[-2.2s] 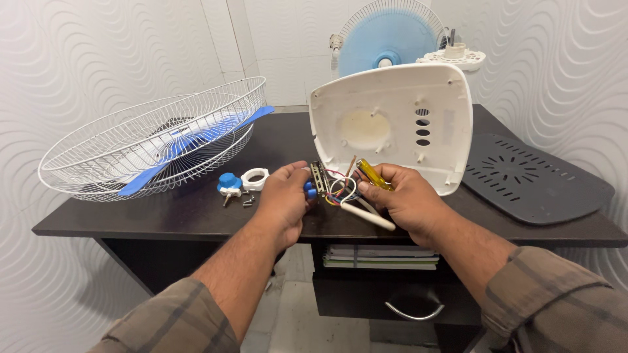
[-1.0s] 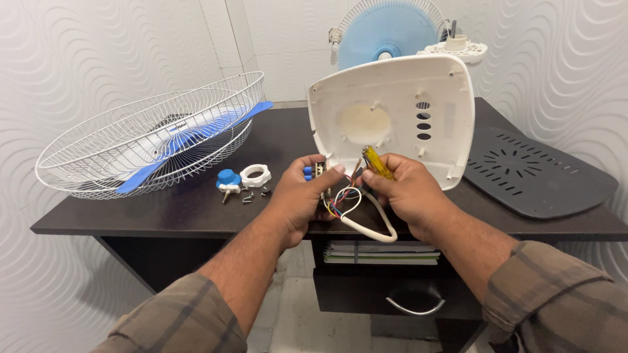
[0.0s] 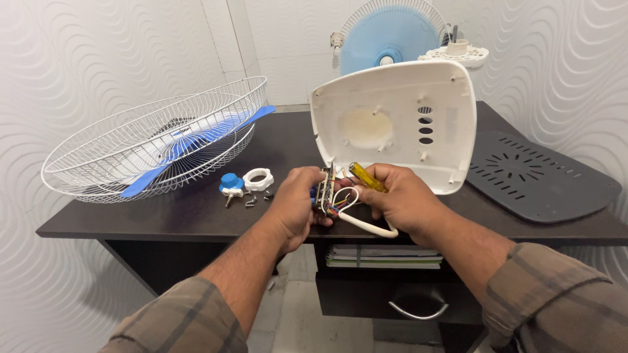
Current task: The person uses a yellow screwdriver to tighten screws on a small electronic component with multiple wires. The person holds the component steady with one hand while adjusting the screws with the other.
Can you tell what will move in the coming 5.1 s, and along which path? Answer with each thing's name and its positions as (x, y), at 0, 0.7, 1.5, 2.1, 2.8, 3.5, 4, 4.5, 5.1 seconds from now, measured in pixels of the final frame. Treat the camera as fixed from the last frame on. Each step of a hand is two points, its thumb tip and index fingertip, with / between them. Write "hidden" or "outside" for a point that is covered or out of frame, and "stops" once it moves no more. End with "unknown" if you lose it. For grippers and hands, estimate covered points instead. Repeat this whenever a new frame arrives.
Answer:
push-button switch block with wires: (326, 190) (332, 181) (335, 184) (338, 178) stops
left hand: (321, 172)/(324, 172) (324, 179)/(333, 179) (330, 177)/(327, 164) (332, 176)/(324, 166) (331, 174)/(332, 170) (336, 175)/(332, 172) (344, 183)/(345, 176) (351, 189)/(345, 175) (352, 191)/(342, 176)

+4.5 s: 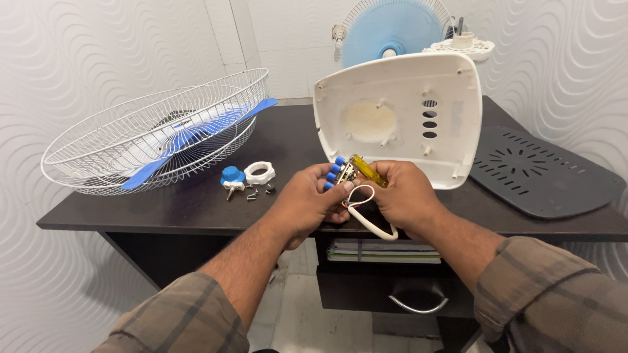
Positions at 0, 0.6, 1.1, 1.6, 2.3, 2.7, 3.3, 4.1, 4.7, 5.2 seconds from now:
yellow screwdriver: (370, 173) (369, 174) (370, 170) (378, 161) (381, 160) (380, 161) (382, 165) (376, 165) stops
left hand: (352, 184)/(346, 171) (354, 187)/(343, 172) (343, 180)/(338, 171) (339, 176)/(341, 172) (337, 174)/(337, 170) (335, 176)/(331, 170) (344, 177)/(335, 173) (349, 187)/(338, 175) (353, 186)/(340, 175) (353, 189)/(345, 176)
right hand: (352, 185)/(353, 186) (355, 185)/(354, 189) (358, 185)/(358, 180) (365, 172)/(365, 172) (364, 174)/(363, 175) (365, 178)/(368, 168) (357, 176)/(351, 172) (359, 177)/(357, 187) (356, 182)/(355, 190) (358, 182)/(358, 189)

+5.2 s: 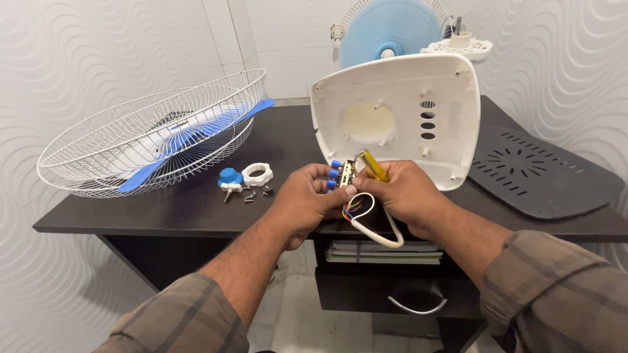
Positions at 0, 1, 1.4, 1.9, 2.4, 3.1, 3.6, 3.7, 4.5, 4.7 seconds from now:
yellow screwdriver: (376, 167) (384, 159) (362, 177) (367, 166) (374, 168) (379, 158) stops
push-button switch block with wires: (344, 176) (329, 164) (323, 160) (325, 164) (338, 171) (345, 173) (346, 175) (346, 175) (335, 180) (336, 181)
left hand: (353, 189)/(344, 176) (320, 167)/(338, 161) (313, 162)/(324, 149) (338, 191)/(317, 150) (346, 204)/(340, 154) (350, 194)/(350, 161) (353, 196)/(353, 166) (354, 195)/(354, 165) (341, 199)/(329, 174) (318, 186)/(312, 167)
right hand: (357, 182)/(357, 189) (365, 171)/(364, 174) (349, 192)/(347, 191) (356, 182)/(353, 186) (360, 181)/(358, 183) (364, 175)/(365, 182) (357, 176)/(359, 181) stops

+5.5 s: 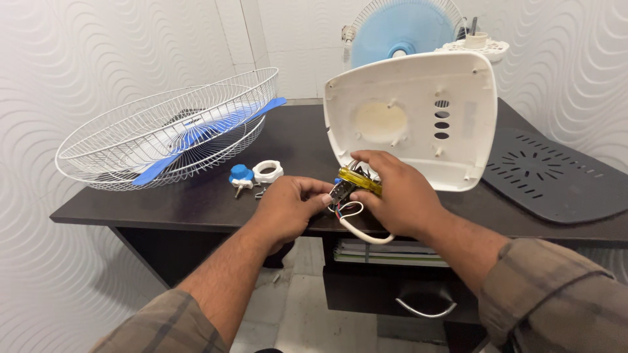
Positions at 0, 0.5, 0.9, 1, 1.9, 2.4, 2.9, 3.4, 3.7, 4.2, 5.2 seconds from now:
left hand: (328, 200)/(335, 194) (324, 187)/(325, 197) (323, 182)/(335, 187) (328, 187)/(335, 193) (328, 184)/(324, 196) (326, 181)/(326, 192) (321, 184)/(332, 189) (318, 183)/(325, 177) (319, 183)/(324, 171) (326, 188)/(322, 185) (329, 180)/(326, 182)
right hand: (356, 198)/(356, 158) (356, 199)/(358, 183) (361, 195)/(361, 182) (361, 196)/(360, 183) (360, 195)/(360, 183) (359, 196)/(363, 188) (361, 194)/(361, 181) (362, 195)/(365, 184) (358, 196)/(367, 186) (358, 197)/(370, 187) (359, 196)/(371, 190)

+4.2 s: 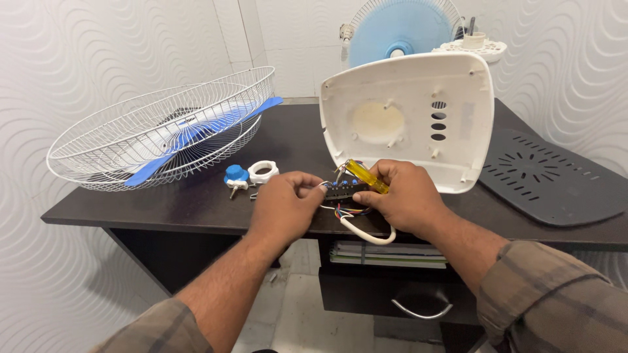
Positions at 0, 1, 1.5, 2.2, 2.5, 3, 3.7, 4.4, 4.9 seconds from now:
yellow screwdriver: (368, 177) (368, 175) (369, 173) (375, 173) (373, 172) (379, 166) (374, 170) (395, 156) (421, 155)
push-button switch block with wires: (342, 188) (345, 192) (343, 191) (345, 196) (348, 199) (354, 194) (357, 199) (361, 196) (331, 172)
left hand: (324, 188)/(321, 186) (328, 181)/(324, 183) (325, 178)/(326, 178) (335, 186)/(335, 191) (346, 184)/(346, 194) (355, 171)/(348, 177) (356, 180)/(355, 196) (349, 179)/(351, 193) (304, 161)/(315, 172)
right hand: (357, 198)/(369, 188) (358, 197)/(370, 191) (360, 196)/(370, 189) (361, 183)/(364, 174) (361, 186)/(355, 185) (366, 182)/(356, 179) (368, 188)/(363, 194) (371, 168)/(370, 166) (397, 155)/(396, 170)

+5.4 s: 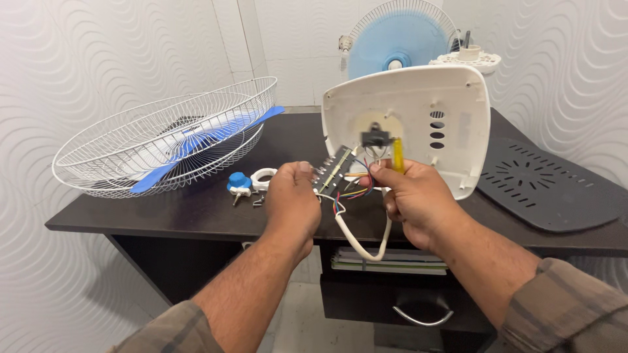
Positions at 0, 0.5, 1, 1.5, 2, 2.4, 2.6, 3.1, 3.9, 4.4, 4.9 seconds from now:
yellow screwdriver: (398, 159) (393, 175) (383, 165) (378, 171) (381, 175) (388, 180) (381, 180) (380, 180) (401, 161) (401, 165) (399, 161)
push-button switch block with wires: (333, 171) (319, 162) (353, 163) (358, 165) (362, 165) (372, 165) (368, 165) (367, 171) (380, 172) stops
left hand: (305, 164)/(317, 173) (291, 156)/(303, 164) (328, 156)/(336, 168) (334, 161)/(344, 173) (347, 173)/(346, 176) (351, 169)/(359, 176) (342, 164)/(351, 172) (339, 167)/(344, 175) (303, 146)/(309, 145) (329, 151)/(338, 151) (334, 160)/(334, 154)
right hand: (376, 166)/(374, 173) (367, 188)/(376, 201) (358, 167)/(357, 178) (359, 171)/(353, 179) (363, 171)/(364, 180) (369, 180)/(369, 176) (360, 178)/(368, 177) (359, 182)/(365, 177) (374, 184)/(368, 175) (374, 170)/(378, 171) (375, 156)/(371, 165)

